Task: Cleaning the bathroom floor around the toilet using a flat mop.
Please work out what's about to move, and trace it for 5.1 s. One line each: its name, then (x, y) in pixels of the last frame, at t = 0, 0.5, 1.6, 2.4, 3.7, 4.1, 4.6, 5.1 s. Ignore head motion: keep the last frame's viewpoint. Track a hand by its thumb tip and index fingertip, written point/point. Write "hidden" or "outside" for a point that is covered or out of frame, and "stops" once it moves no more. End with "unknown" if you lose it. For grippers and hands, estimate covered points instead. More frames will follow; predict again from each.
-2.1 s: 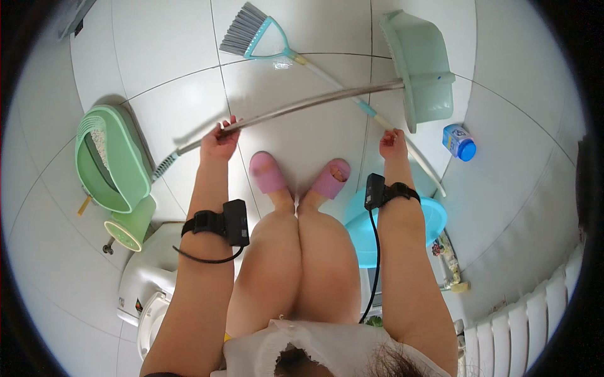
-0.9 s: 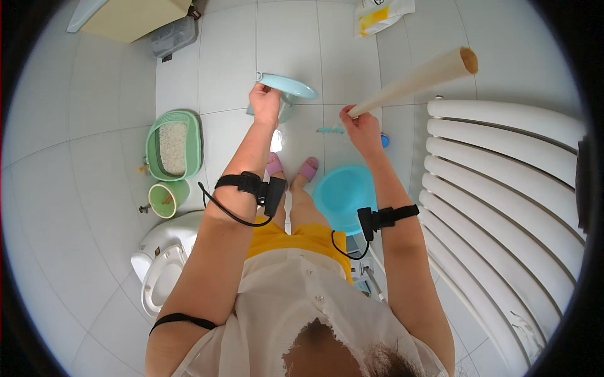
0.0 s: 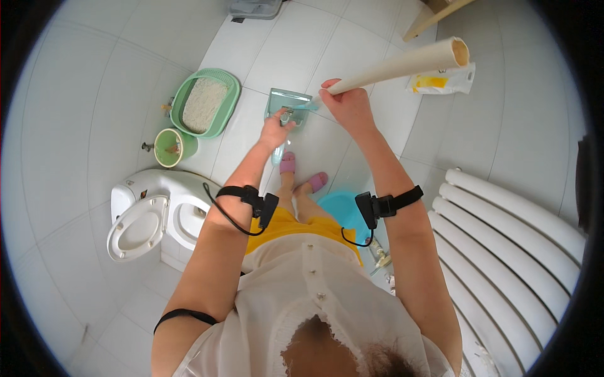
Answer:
blue broom with cream handle: (332, 91) (287, 113) (336, 92) (452, 118) (493, 147) stops
green long-handled dustpan: (287, 108) (283, 105) (312, 102) (384, 123) (387, 129) stops
white and yellow bag: (444, 80) (444, 80) (444, 80) (444, 80) (444, 80) (442, 82) (432, 79) (442, 48)
wooden door: (436, 16) (436, 16) (436, 16) (436, 16) (436, 16) outside outside outside
left hand: (292, 120)/(282, 107) (293, 126)/(285, 107) (328, 88)/(322, 78) (441, 125)/(444, 117) (441, 38)/(441, 38) (445, 18)/(434, 2) (447, 6)/(437, 1) (430, 1)/outside
right hand: (326, 90)/(327, 88) (288, 110)/(295, 110) (316, 136)/(320, 127) (461, 148)/(475, 140) (454, 84)/(451, 85) (454, 97)/(461, 103) (434, 80)/(433, 87) (452, 48)/(452, 52)

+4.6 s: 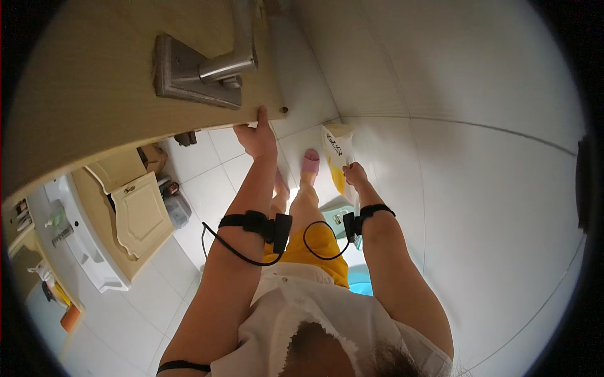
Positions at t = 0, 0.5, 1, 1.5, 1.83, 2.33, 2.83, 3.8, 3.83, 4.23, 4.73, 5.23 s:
white and yellow bag: (339, 158) (322, 105) (297, 35) (321, 74) hidden hidden hidden hidden hidden hidden hidden hidden
wooden door: (151, 75) (119, 112) (115, 113) (234, 5) outside (361, 28) (359, 75) stops
flat mop with metal handle: hidden hidden hidden hidden hidden hidden hidden (378, 352) (378, 352) (378, 352) (378, 352) (400, 357)
left hand: (260, 104)/(246, 106) (242, 119)/(234, 118) (248, 123)/(238, 120) (298, 126)/(291, 105) (341, 105)/(344, 84) (360, 92)/(356, 72) (388, 253)/(393, 244) (364, 327)/(364, 322) (365, 328)/(365, 323) (363, 341)/(363, 338) (381, 355)/(386, 350) (394, 359)/(392, 355)
right hand: (341, 162)/(346, 166) (332, 87)/(338, 88) (316, 47)/(315, 41) (372, 168)/(370, 161) (363, 225)/(362, 218) (340, 266)/(340, 259) (332, 304)/(333, 298) (311, 349)/(311, 346) (313, 350)/(313, 346) (303, 347)/(303, 344) (334, 361)/(334, 359) (373, 352)/(377, 348)

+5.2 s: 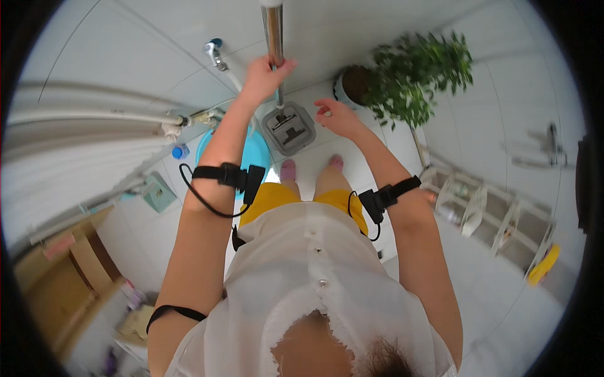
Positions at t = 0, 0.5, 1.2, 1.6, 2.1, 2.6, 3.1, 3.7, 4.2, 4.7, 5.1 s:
flat mop with metal handle: (275, 47) (272, 78) (240, 79) (250, 98) (260, 58) (256, 69) (253, 73) (244, 64) (190, 184) (170, 304) (188, 354)
left hand: (294, 60)/(285, 70) outside/(270, 29) (163, 233)/(149, 209) (280, 182)/(270, 183) (301, 145)/(298, 141) unknown
right hand: (317, 117)/(316, 105) (264, 110)/(266, 104) (210, 76)/(225, 70) (201, 74)/(222, 69) (211, 38)/(235, 41) (213, 31)/(232, 32) (215, 67)/(231, 65) (198, 58)/(214, 58) (161, 235)/(170, 224) (185, 311)/(181, 305) (189, 314)/(185, 313)

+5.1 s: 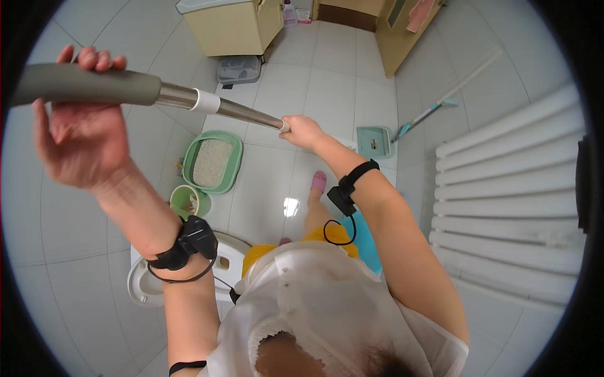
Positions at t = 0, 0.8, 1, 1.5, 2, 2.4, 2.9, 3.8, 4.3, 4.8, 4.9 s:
flat mop with metal handle: (255, 117) (274, 22) (272, 9) outside outside outside outside (342, 28) (360, 15) (342, 12) (331, 13)
left hand: (41, 107)/(81, 49) outside outside outside outside outside outside outside outside outside outside
right hand: (283, 134)/(285, 126) (272, 41)/(270, 47) (269, 28)/(267, 32) (283, 14)/(284, 14) (327, 9)/(329, 10) (338, 5)/(339, 5) (340, 13)/(340, 13) (350, 53)/(353, 56) (361, 52)/(357, 53) (335, 37)/(331, 37) (326, 36)/(322, 37)

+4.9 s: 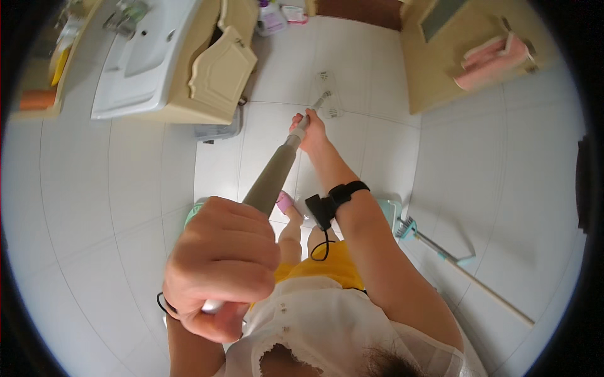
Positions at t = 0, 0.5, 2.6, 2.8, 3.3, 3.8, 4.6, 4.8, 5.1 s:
flat mop with metal handle: (296, 137) (203, 192) (178, 302) (184, 307) (184, 283) (183, 307) (196, 304) (202, 310) (278, 281)
left hand: (243, 295)/(251, 283) (124, 312)/(143, 313) (142, 371)/(134, 360) (133, 368)/(125, 357) (150, 362)/(140, 351) outside (137, 366)/(136, 364) (137, 376)/(127, 367) (205, 359)/(208, 356)
right hand: (312, 107)/(305, 113) (227, 154)/(229, 158) (194, 260)/(195, 262) (204, 266)/(205, 268) (203, 234)/(204, 237) (195, 258)/(197, 258) (220, 257)/(220, 260) (230, 257)/(229, 259) (312, 216)/(312, 220)

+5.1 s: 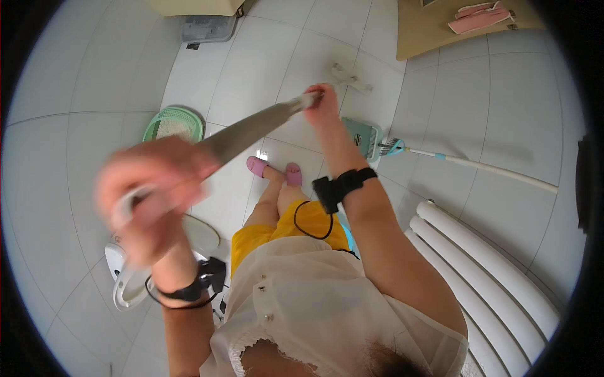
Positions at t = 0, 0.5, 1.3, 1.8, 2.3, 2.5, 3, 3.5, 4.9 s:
flat mop with metal handle: (300, 103) (301, 143) (162, 318) (158, 319) (197, 316) (227, 272) (237, 291) (262, 298) (315, 268)
left hand: (158, 206)/(171, 185) (259, 310)/(268, 292) outside outside outside outside outside outside (245, 366)/(252, 367)
right hand: (316, 84)/(316, 88) (306, 113)/(307, 114) (174, 260)/(176, 264) (161, 269)/(163, 268) (204, 253)/(206, 254) (239, 199)/(240, 200) (245, 218)/(242, 219) (273, 234)/(271, 235) (324, 205)/(323, 205)

